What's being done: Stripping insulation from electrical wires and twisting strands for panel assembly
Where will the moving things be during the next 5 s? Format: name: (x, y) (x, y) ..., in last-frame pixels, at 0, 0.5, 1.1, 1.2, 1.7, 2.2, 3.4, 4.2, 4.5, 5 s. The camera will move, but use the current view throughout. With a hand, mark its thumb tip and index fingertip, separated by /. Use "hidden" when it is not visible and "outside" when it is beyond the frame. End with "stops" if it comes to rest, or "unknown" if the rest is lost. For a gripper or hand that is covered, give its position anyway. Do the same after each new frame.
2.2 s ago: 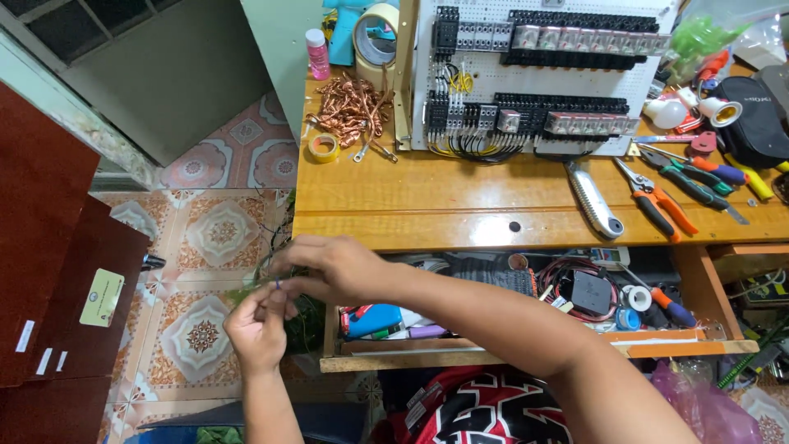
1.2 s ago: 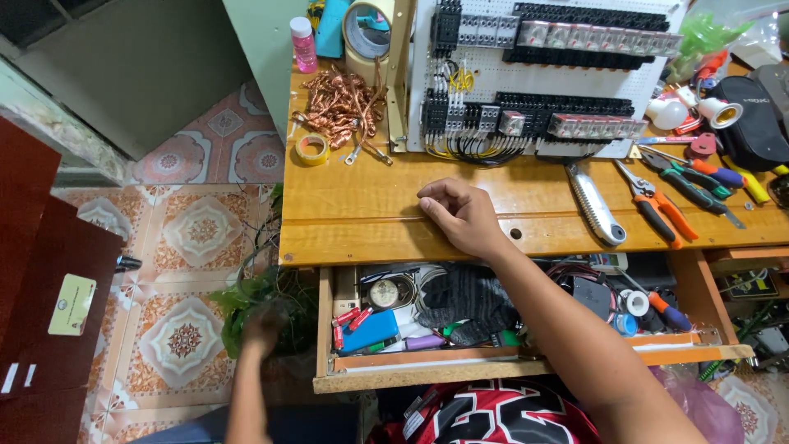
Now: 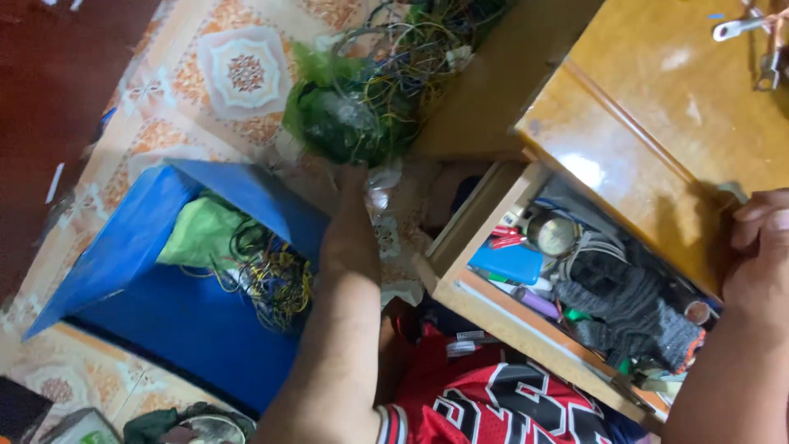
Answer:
yellow wire: hidden hidden outside (760, 222) outside outside outside outside outside outside
left hand: (367, 159)/(360, 177) (342, 158)/(330, 151) (546, 166)/(534, 193) (653, 296)/(623, 313) outside outside outside outside outside outside
right hand: (782, 214)/(746, 225) (771, 212)/(752, 222) (759, 225)/(751, 223) outside/(750, 238) outside outside outside outside outside outside

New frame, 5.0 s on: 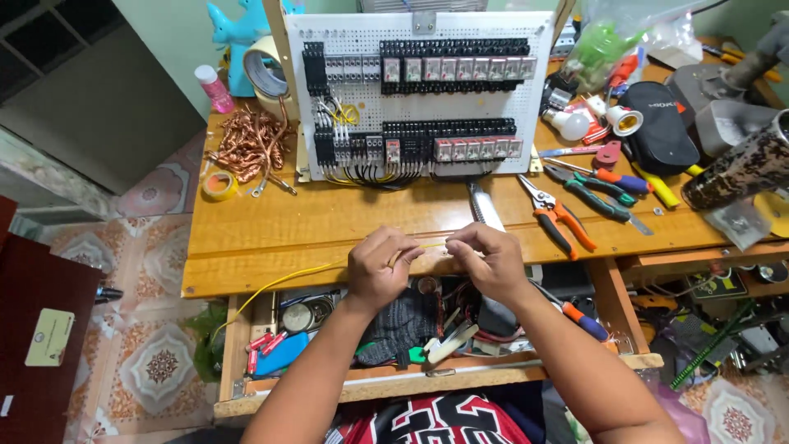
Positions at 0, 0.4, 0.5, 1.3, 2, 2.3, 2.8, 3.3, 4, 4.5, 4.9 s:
yellow wire: (327, 266) (324, 266) (327, 266) (337, 273) (329, 270) (328, 269) (309, 273) (315, 266) (320, 256) stops
white utility knife: (485, 207) (485, 207) (485, 207) (485, 207) (485, 207) (490, 220) (465, 227) (425, 242) stops
left hand: (423, 247)/(419, 246) (420, 245)/(411, 248) (423, 248)/(411, 250) (439, 255)/(427, 261) (404, 232)/(403, 232) (404, 229)/(402, 231) (383, 219)/(385, 215) (395, 222)/(395, 224) (402, 228)/(397, 233) (405, 229)/(399, 230) (400, 224)/(396, 230)
right hand: (447, 242)/(445, 242) (447, 238)/(443, 243) (446, 239)/(444, 241) (457, 226)/(464, 230) (617, 169)/(618, 157) (479, 237)/(491, 207) (468, 239)/(451, 207) (422, 239)/(405, 216) (417, 241)/(403, 238) (418, 238)/(403, 233) (410, 242)/(399, 223)

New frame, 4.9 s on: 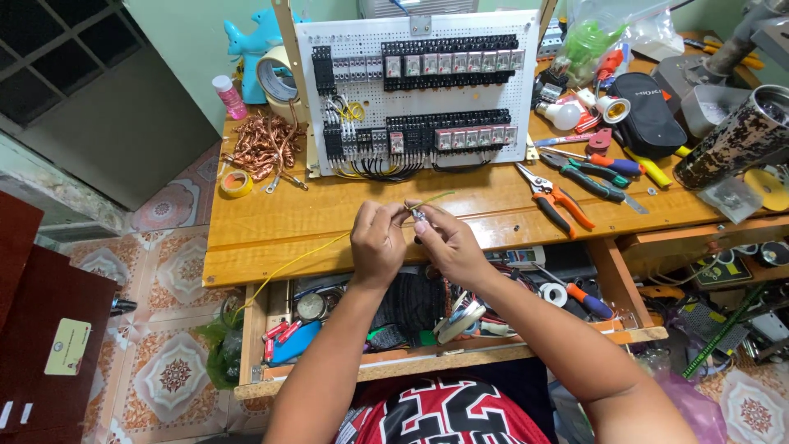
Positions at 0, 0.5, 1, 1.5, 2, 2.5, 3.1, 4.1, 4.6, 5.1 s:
white utility knife: (427, 223) (429, 230) (429, 230) (433, 227) (431, 225) (430, 227) (430, 228) (433, 223) (433, 227) (450, 227)
left hand: (407, 206)/(404, 212) (405, 208)/(405, 212) (402, 209)/(404, 216) (403, 210)/(409, 213) (406, 210)/(407, 221) (398, 210)/(408, 228) (402, 212)/(405, 233) (412, 211)/(410, 211) (410, 212)/(417, 213) (394, 205)/(399, 202)
right hand: (417, 222)/(406, 205) (418, 226)/(409, 206) (416, 229)/(409, 206) (419, 226)/(410, 203) (421, 227)/(409, 207) (418, 229)/(407, 209) (416, 230)/(404, 211) (421, 222)/(413, 210) (416, 229)/(412, 207) (438, 227)/(425, 201)

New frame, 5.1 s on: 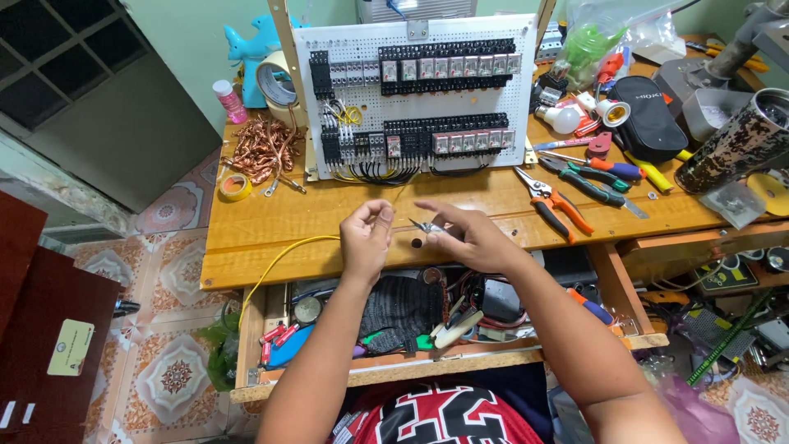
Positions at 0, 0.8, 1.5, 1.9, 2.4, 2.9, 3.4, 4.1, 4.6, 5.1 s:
yellow wire: (320, 238) (339, 246) (335, 229) (328, 225) (319, 231) (315, 233) (319, 237) (317, 235) (318, 236) (329, 241)
white utility knife: (443, 231) (485, 211) stops
left hand: (390, 208)/(395, 205) (417, 222)/(421, 226) (428, 241)/(425, 244) (412, 221)/(415, 206) (399, 216)/(399, 207) (392, 212)/(393, 205) (394, 213)/(397, 207) (402, 215)/(402, 209) (396, 211)/(397, 206) (422, 229)/(419, 226)
right hand: (433, 231)/(419, 204) (435, 217)/(437, 207) (419, 249)/(434, 256) (412, 255)/(426, 270) (402, 261)/(417, 274) (406, 256)/(420, 272) (406, 266)/(420, 281) (392, 259)/(404, 288) (400, 260)/(410, 295) (442, 240)/(449, 254)

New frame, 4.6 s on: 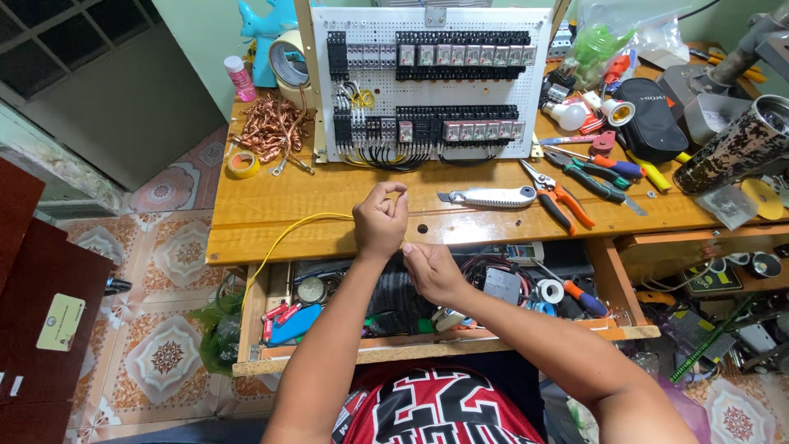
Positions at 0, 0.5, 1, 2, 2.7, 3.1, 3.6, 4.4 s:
yellow wire: (324, 216) (336, 220) (339, 223) (318, 236) (321, 229) (327, 224) (334, 224) (336, 227)
orange and black wire stripper: (554, 194) (554, 194) (554, 193) (440, 183) (442, 179) (428, 199) (433, 205) (424, 201)
left hand: (402, 195)/(404, 189) (428, 213)/(426, 210) (415, 198)/(415, 203) (381, 182)/(388, 182) (386, 184)/(393, 182) (402, 188)/(406, 189) (430, 208)/(399, 213) (419, 194)/(398, 210)
right hand: (404, 243)/(413, 277) (448, 225)/(453, 239) (544, 214)/(561, 190) (431, 205)/(424, 196) (435, 202)/(426, 162) (424, 219)/(413, 177) (425, 218)/(415, 180) (417, 213)/(415, 179)

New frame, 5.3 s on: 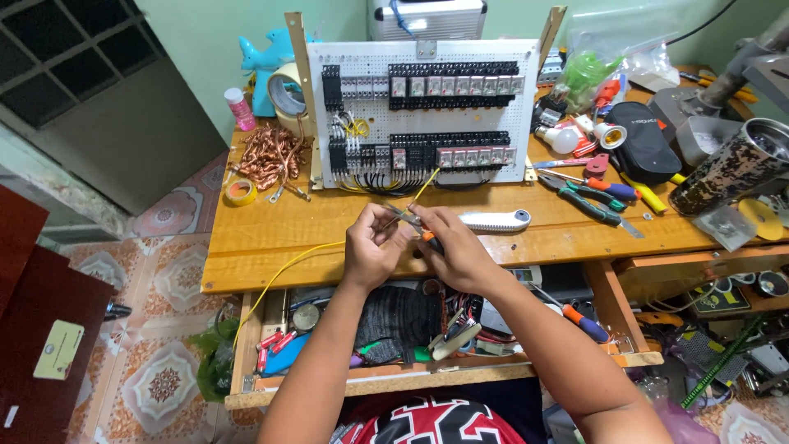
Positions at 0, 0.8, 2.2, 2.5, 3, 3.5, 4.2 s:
yellow wire: (328, 245) (324, 251) (328, 256) (328, 254) (330, 248) (333, 240) (309, 267)
orange and black wire stripper: (423, 232) (415, 233) (418, 229) (417, 228) (435, 223) (427, 226) (460, 192)
left hand: (412, 226)/(398, 222) (407, 227)/(385, 232) (417, 230)/(393, 246) (419, 233)/(394, 245) (405, 218)/(415, 210) (415, 235)/(407, 229) (440, 239)/(428, 241)
right hand: (420, 244)/(411, 204) (409, 249)/(405, 211) (409, 251)/(412, 209) (408, 251)/(407, 208) (421, 239)/(413, 197) (428, 242)/(416, 204) (442, 215)/(460, 177)

